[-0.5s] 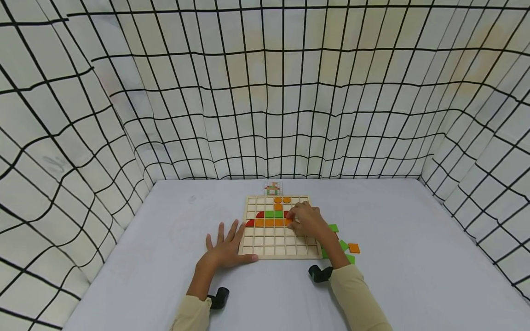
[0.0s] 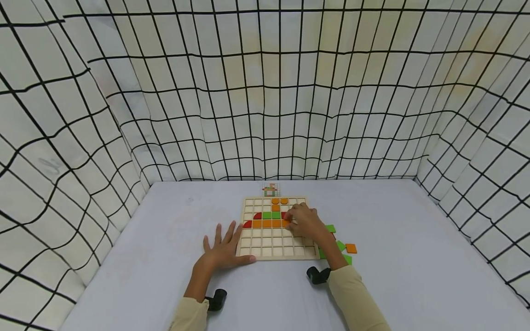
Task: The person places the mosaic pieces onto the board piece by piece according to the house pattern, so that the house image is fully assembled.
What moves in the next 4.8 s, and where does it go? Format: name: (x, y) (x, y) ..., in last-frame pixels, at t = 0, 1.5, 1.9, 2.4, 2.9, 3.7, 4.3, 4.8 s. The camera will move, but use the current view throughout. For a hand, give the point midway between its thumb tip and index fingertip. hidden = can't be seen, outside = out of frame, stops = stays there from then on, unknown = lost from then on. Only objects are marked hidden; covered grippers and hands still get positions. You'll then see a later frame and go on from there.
right hand: (274, 224) (285, 220) (296, 221) (310, 226) (317, 235) (319, 232) stops

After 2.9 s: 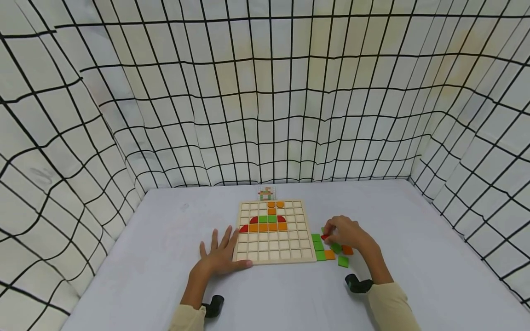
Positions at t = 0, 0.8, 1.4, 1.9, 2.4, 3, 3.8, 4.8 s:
red quarter-circle tile: (326, 237) (327, 233) (327, 233) (326, 232) (326, 232) (326, 231) (320, 227) (296, 224)
right hand: (314, 237) (316, 234) (315, 233) (315, 233) (316, 232) (314, 233) (306, 229) (283, 227)

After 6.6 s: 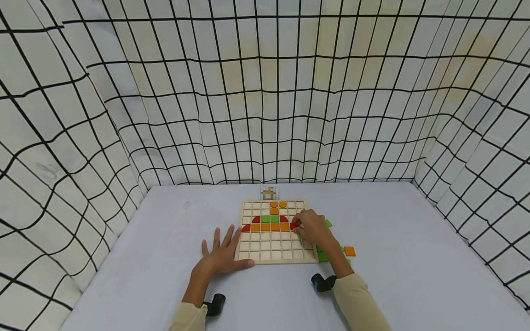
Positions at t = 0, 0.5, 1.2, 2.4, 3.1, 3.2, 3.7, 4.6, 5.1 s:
green square tile: (329, 223) (329, 223) hidden (325, 225) (324, 226) (323, 226) (320, 223) (298, 225) (278, 229)
right hand: (282, 227) (282, 227) (294, 222) (313, 225) (312, 226) (312, 226) (309, 224) (286, 227) (267, 230)

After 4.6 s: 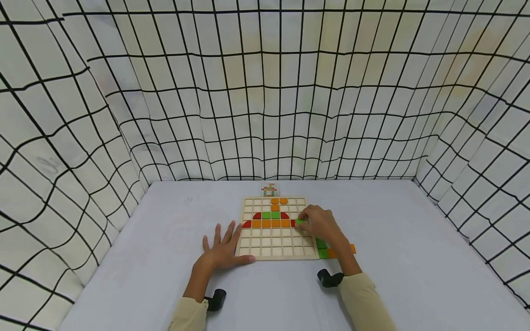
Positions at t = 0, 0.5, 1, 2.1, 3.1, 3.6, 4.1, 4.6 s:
green square tile: (299, 222) (279, 226) (265, 229) (255, 232) stops
right hand: (287, 224) (267, 227) (253, 230) (245, 232) (245, 233) (244, 233) (245, 233) (251, 229)

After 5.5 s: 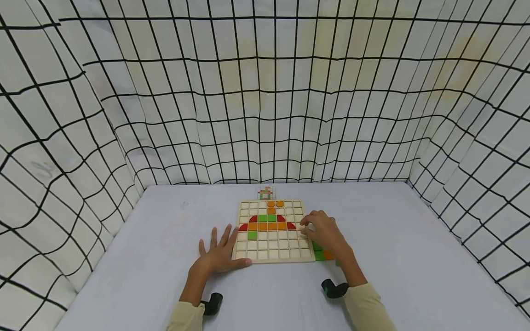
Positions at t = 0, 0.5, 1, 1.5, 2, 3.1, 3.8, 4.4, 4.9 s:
green square tile: (315, 238) (315, 238) (314, 237) (315, 235) (315, 232) (286, 232) (282, 234) stops
right hand: (290, 229) (302, 236) (302, 236) (303, 235) (303, 232) (275, 233) stops

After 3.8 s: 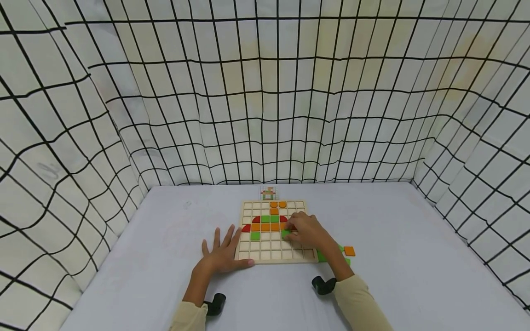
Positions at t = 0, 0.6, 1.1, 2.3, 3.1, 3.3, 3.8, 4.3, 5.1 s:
green square tile: (321, 248) (321, 248) (321, 248) (321, 248) (320, 247) (320, 247) (320, 245) (320, 243) (301, 242)
right hand: (275, 235) (275, 235) (274, 235) (294, 237) (309, 246) (309, 245) (309, 245) (308, 244) (289, 244)

